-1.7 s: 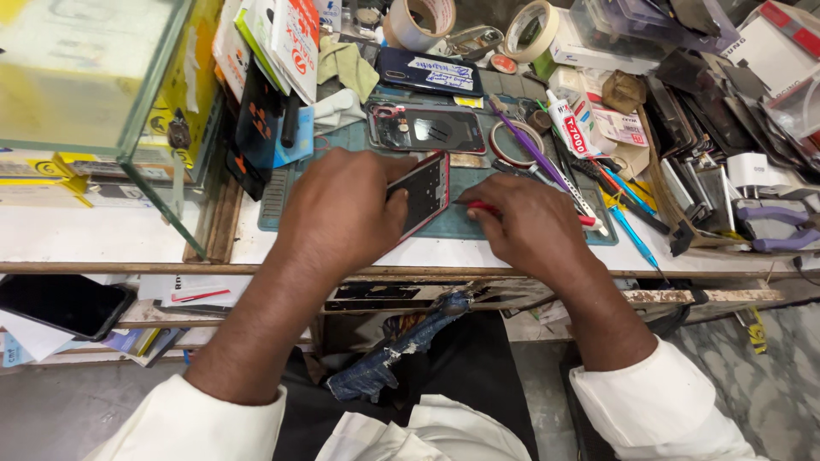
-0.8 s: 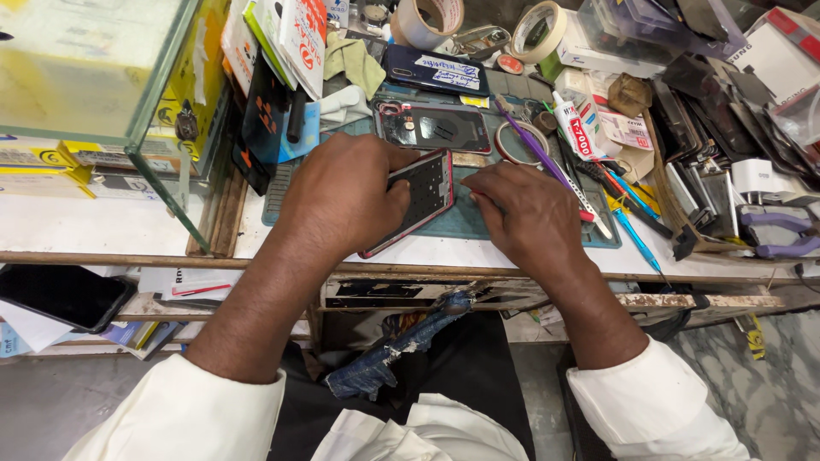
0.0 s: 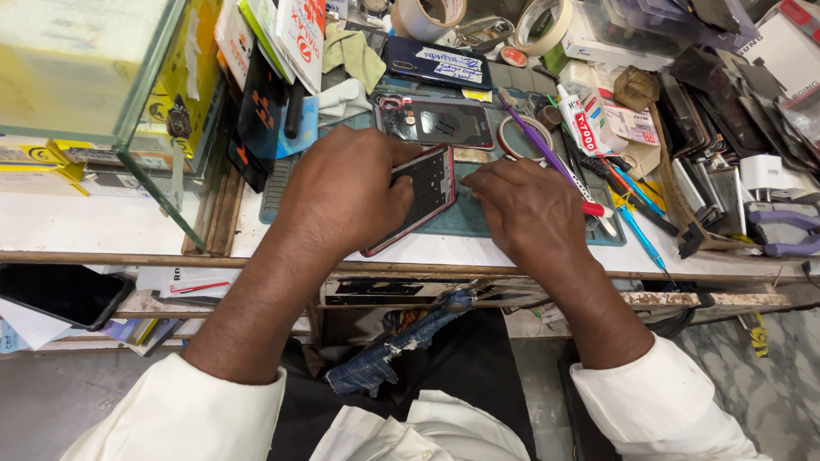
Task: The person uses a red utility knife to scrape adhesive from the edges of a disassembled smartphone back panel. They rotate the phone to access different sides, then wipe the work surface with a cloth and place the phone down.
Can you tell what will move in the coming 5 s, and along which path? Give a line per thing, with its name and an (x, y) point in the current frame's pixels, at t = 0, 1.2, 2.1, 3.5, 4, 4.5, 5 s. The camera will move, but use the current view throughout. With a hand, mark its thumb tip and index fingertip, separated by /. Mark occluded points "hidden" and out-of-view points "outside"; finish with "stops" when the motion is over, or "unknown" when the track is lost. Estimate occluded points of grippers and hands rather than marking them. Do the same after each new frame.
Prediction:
red-edged smartphone frame: (414, 196) (420, 197) (435, 197) (417, 198) (418, 201) (403, 208) (400, 209)
red utility knife: (533, 197) (530, 221) (527, 229) (515, 209) (511, 199) (532, 213) (544, 220)
left hand: (405, 187)/(422, 155) (405, 195)/(427, 163) (421, 204)/(429, 168) (405, 206)/(417, 163) (404, 205)/(415, 165) (388, 200)/(392, 163) (388, 203)/(383, 167)
right hand: (479, 194)/(468, 183) (478, 210)/(473, 198) (464, 222)/(464, 211) (467, 192)/(476, 185) (463, 186)/(480, 183) (477, 203)/(468, 198) (494, 216)/(501, 190)

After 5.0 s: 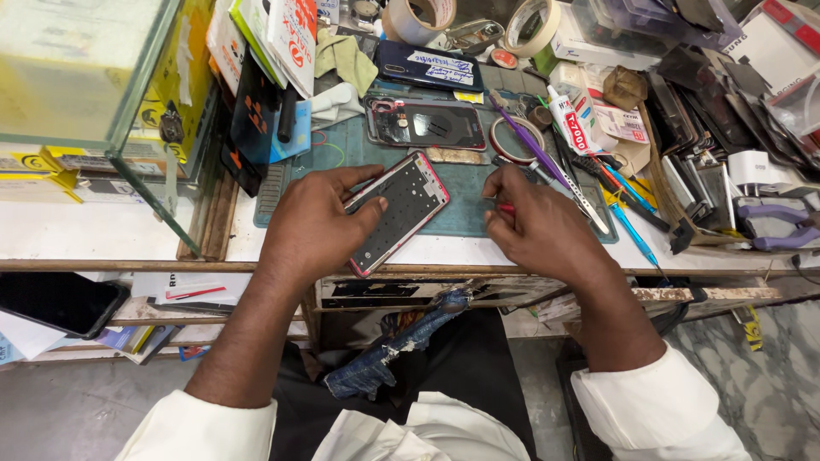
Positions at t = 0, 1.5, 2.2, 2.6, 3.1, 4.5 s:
red utility knife: (538, 219) (489, 196) (492, 182) (474, 201) (470, 213) (458, 216)
left hand: (383, 206)/(377, 169) (383, 209)/(379, 179) (387, 208)/(383, 174) (387, 208)/(384, 171) (390, 214)/(380, 178) (392, 216)/(382, 187)
right hand: (489, 216)/(495, 191) (436, 178)/(435, 158) (445, 170)/(441, 154) (424, 183)/(425, 166) (419, 195)/(419, 177) (403, 200)/(403, 184)

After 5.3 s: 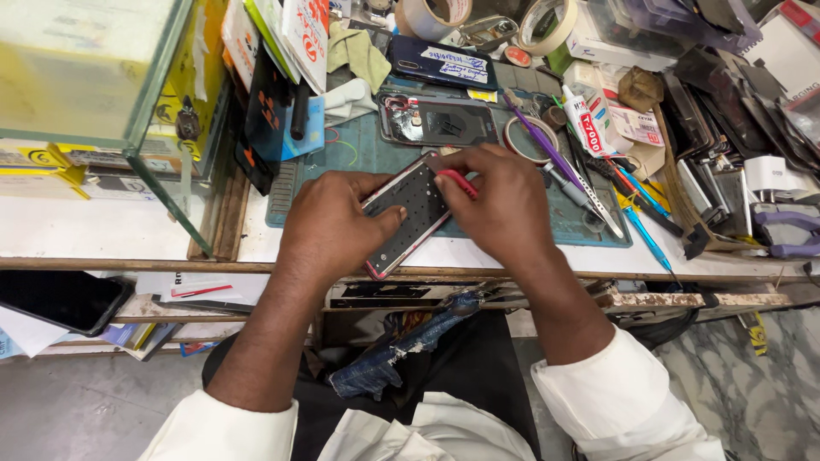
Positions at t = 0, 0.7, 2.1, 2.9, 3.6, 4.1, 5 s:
red utility knife: (493, 205) (485, 209) (519, 169) (515, 180) (511, 178) (522, 179) (513, 182)
right hand: (442, 180)/(442, 164) (434, 185)/(437, 167) (465, 164)/(454, 145) (462, 169)/(457, 152) (451, 162)/(445, 150) (470, 166)/(464, 149) (452, 162)/(449, 147)

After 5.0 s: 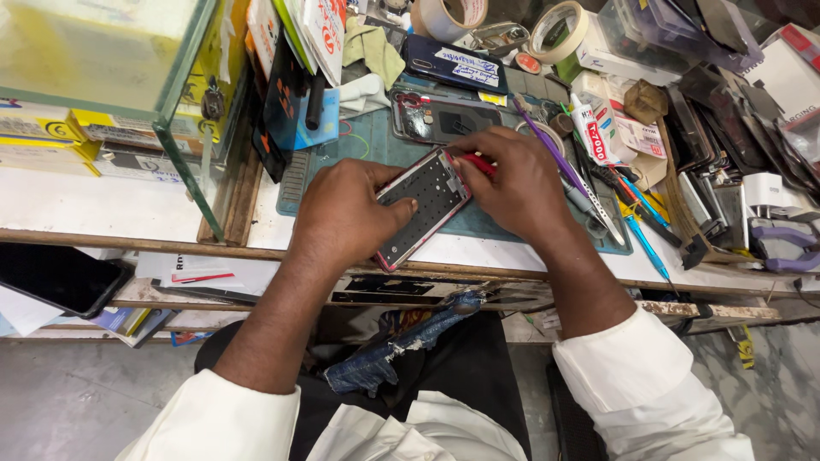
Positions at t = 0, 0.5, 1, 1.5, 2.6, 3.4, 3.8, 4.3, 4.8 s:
red-edged smartphone frame: (419, 206) (420, 205) (420, 205) (422, 207) (452, 196) stops
red utility knife: (518, 186) (523, 182) (529, 181) (558, 180) (540, 234) (538, 228) (535, 226) (535, 234) (535, 233)
left hand: (411, 210)/(405, 180) (411, 208)/(403, 181) (413, 208)/(408, 180) (416, 208)/(405, 175) (441, 217)/(443, 179) (441, 215)/(434, 190) (438, 216)/(435, 188) stops
right hand: (458, 163)/(456, 148) (470, 169)/(465, 153) (471, 171)/(468, 157) (489, 191)/(483, 184) (481, 208)/(478, 200) (483, 202)/(481, 194) (482, 202)/(479, 192) (475, 217)/(473, 208) (480, 208)/(478, 201)

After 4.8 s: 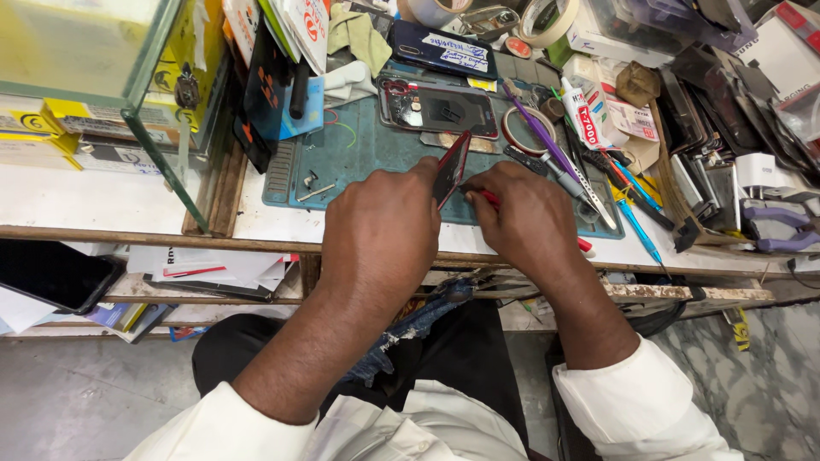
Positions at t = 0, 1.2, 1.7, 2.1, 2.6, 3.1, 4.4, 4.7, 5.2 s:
red utility knife: (528, 220) (528, 222) (525, 226) (531, 224) (518, 227) (518, 231) (521, 237) (520, 241) (510, 258)
left hand: (427, 200)/(425, 175) (429, 207)/(422, 168) (429, 201)/(425, 168) (427, 206)/(417, 171) (417, 216)/(409, 156) (421, 218)/(408, 159) (415, 207)/(414, 160) (419, 211)/(416, 160) (423, 215)/(414, 161)
right hand: (473, 197)/(470, 189) (469, 202)/(468, 190) (462, 207)/(462, 197) (472, 206)/(469, 193) (459, 209)/(458, 195) (457, 213)/(457, 201) (459, 212)/(458, 202) (456, 217)/(455, 205) (448, 238)/(444, 226)

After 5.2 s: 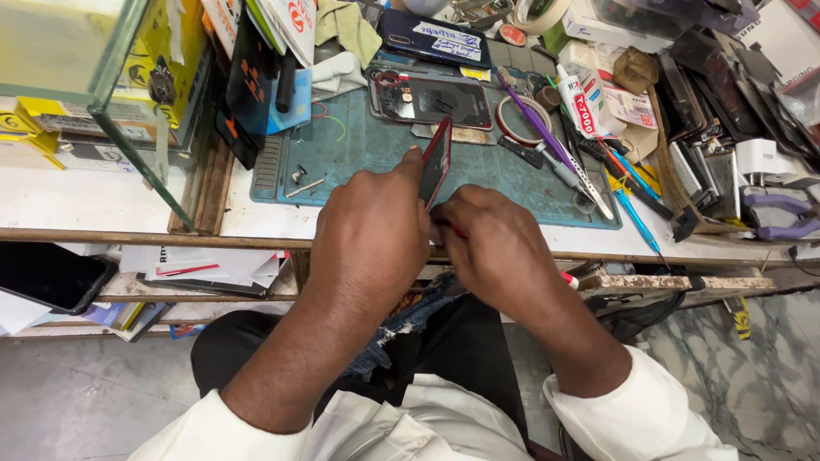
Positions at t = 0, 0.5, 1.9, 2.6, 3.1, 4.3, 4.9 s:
red-edged smartphone frame: (433, 169) (408, 170) (418, 171) (422, 172) (427, 171) stops
red utility knife: (506, 251) (534, 237) (533, 229) (545, 223) stops
left hand: (417, 209)/(408, 154) (398, 183)/(399, 133) (410, 185)/(405, 135) (418, 183)/(422, 135) (422, 184)/(429, 131) (421, 192)/(424, 143) (419, 196)/(422, 143)
right hand: (444, 231)/(439, 219) (477, 212)/(483, 197) (468, 209)/(467, 186) (478, 209)/(478, 188) (477, 210)/(476, 191) (491, 198)/(497, 176) (487, 196)/(492, 176)

